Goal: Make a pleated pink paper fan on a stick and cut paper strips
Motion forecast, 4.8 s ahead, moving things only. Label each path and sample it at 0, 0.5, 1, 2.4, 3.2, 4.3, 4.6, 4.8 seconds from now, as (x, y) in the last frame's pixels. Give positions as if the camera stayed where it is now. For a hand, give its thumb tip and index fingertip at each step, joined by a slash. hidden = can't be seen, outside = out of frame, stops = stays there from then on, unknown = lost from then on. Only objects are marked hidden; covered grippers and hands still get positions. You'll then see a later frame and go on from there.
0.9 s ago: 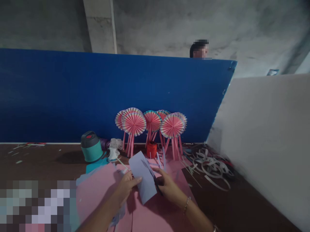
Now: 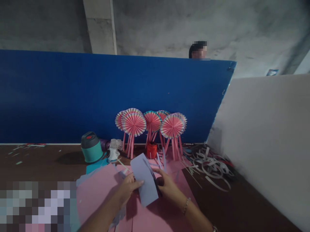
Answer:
lavender paper sheet: (144, 179) (146, 182) (147, 184) hidden hidden (133, 168) (135, 170) (136, 171)
right hand: (152, 187)/(150, 172) (151, 185)/(150, 172) (151, 182)/(151, 178) (151, 191)/(151, 185) stops

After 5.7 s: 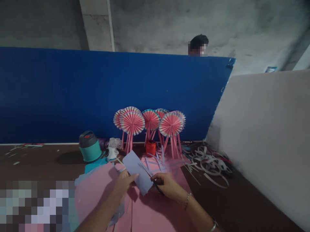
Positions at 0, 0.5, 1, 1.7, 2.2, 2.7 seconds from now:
lavender paper sheet: (138, 172) (139, 174) (140, 175) (141, 177) (143, 180) (145, 182)
left hand: (141, 173)/(142, 170) (142, 175)/(143, 171) (143, 176)/(142, 172) (146, 178)/(146, 173) (147, 181)/(147, 177) (148, 184)/(149, 179)

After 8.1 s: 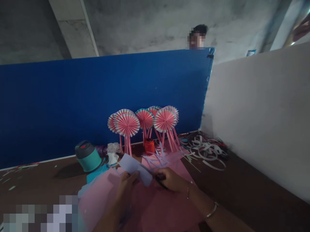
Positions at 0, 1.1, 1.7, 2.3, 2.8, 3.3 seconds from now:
lavender paper sheet: (136, 169) hidden (142, 175) (142, 176) (144, 177) (146, 180)

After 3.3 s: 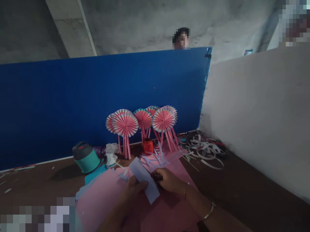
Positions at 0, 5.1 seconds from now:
lavender paper sheet: (144, 180) (136, 173)
left hand: (149, 181)/(150, 181) (140, 172)/(140, 174)

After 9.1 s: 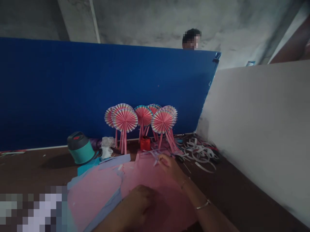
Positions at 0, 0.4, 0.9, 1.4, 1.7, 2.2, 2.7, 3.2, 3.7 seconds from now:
thin lavender paper strip: (157, 160) (158, 165) (150, 176) (147, 182) stops
left hand: (152, 215)/(158, 212) (140, 186)/(147, 175) (140, 178)/(141, 182) (135, 184)/(131, 187) (131, 186)/(127, 189) (127, 188)/(128, 189) (127, 188)/(129, 190) stops
right hand: (160, 161)/(158, 162) (163, 162)/(160, 164) (159, 173)/(160, 176) (164, 175)/(164, 177) (164, 176)/(164, 178) (164, 176)/(164, 179) (165, 176)/(164, 179) stops

